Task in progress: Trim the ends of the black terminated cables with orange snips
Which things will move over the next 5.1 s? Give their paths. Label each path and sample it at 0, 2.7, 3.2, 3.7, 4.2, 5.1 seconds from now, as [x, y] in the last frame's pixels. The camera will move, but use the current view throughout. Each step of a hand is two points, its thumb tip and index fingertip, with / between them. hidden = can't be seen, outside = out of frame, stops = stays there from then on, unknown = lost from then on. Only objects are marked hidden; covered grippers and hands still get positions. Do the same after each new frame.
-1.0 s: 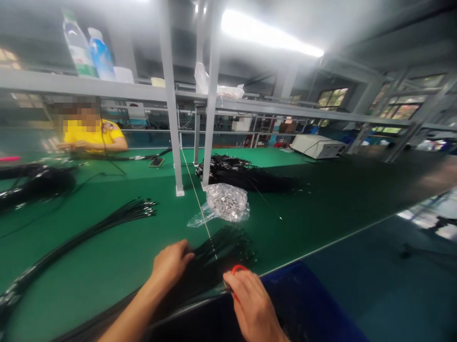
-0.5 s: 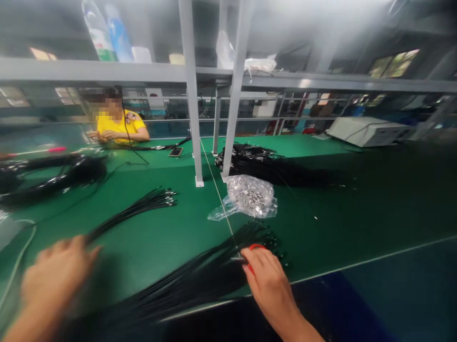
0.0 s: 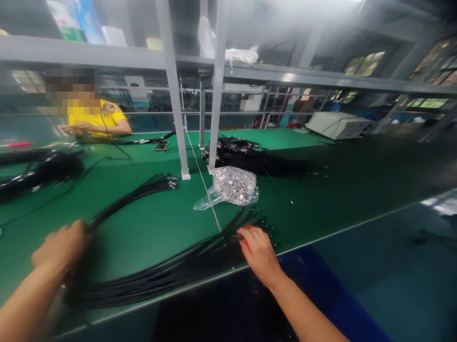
orange-handled snips: [244, 233] [309, 231] stops
long black cable bundle with metal fittings: [80, 271] [132, 201] stops
clear plastic bag of metal parts: [233, 186] [233, 186] [239, 185] [214, 166] [213, 165] [201, 163]
left hand: [96, 223]/[86, 231] [154, 209]/[150, 197] [226, 189]/[226, 185] [207, 140]/[205, 137] [198, 136]/[196, 134] [209, 127]/[207, 123]
right hand: [247, 240]/[240, 232] [266, 248]/[255, 230] [254, 189]/[254, 187] [237, 140]/[236, 143] [215, 126]/[213, 129] [188, 142]/[187, 141]

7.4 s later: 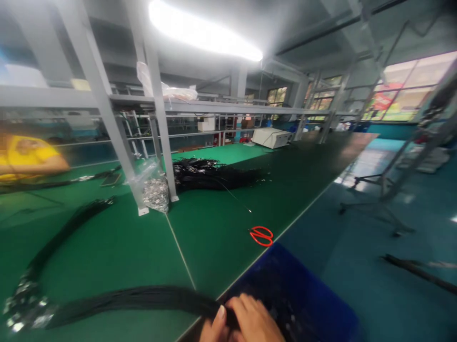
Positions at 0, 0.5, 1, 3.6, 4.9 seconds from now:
long black cable bundle with metal fittings: [79, 308] [76, 312] [73, 316] [66, 325] [81, 311]

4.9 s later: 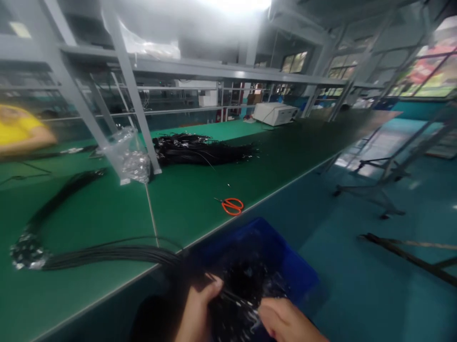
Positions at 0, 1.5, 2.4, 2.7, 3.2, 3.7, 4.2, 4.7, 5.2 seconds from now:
long black cable bundle with metal fittings: [75, 257] [107, 251] [82, 256] [81, 255] [84, 256] [79, 259] stops
left hand: [219, 280]/[217, 282] [219, 273]/[220, 275] [217, 272]/[219, 272] [219, 272]/[220, 275] [221, 272]/[221, 274] [220, 278]/[217, 287] [220, 275]/[216, 287] [219, 276]/[215, 288] [225, 292]/[223, 292]
right hand: [269, 300]/[288, 327] [245, 275]/[252, 295] [238, 291]/[247, 308] [260, 283]/[267, 305] [244, 307]/[244, 312] [259, 315]/[259, 325] [243, 304]/[252, 316] [233, 315]/[241, 330] [249, 314]/[259, 336]

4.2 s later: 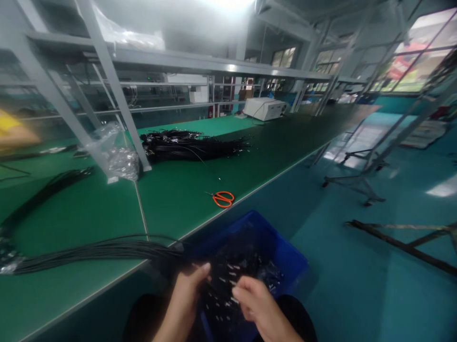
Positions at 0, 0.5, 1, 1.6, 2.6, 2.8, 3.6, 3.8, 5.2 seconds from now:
left hand: [211, 263]/[207, 274] [210, 264]/[206, 275] [215, 278]/[213, 278] [216, 273]/[215, 274] [216, 271]/[212, 276] [212, 266]/[208, 274] [211, 274]/[210, 279] [210, 275]/[208, 284] [203, 280]/[203, 278]
right hand: [233, 288]/[242, 297] [223, 298]/[231, 311] [238, 296]/[248, 315] [241, 298]/[245, 313] [235, 305]/[243, 322] [250, 302]/[257, 319] [231, 282]/[229, 290] [217, 286]/[218, 298] [248, 295]/[249, 301]

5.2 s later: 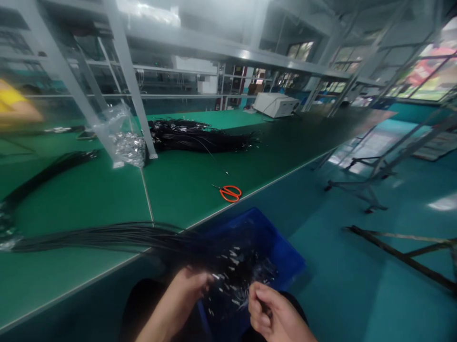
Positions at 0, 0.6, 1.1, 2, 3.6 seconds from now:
right hand: [253, 291]/[254, 297] [227, 286]/[232, 297] [229, 309]/[227, 322] [227, 297]/[221, 310] [225, 315]/[222, 332]

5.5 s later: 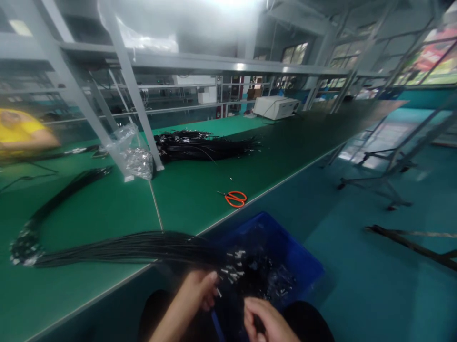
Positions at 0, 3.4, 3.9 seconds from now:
long black cable bundle with metal fittings: [73, 254] [87, 279] [104, 286]
left hand: [218, 275]/[216, 288] [132, 174]/[133, 168] unknown

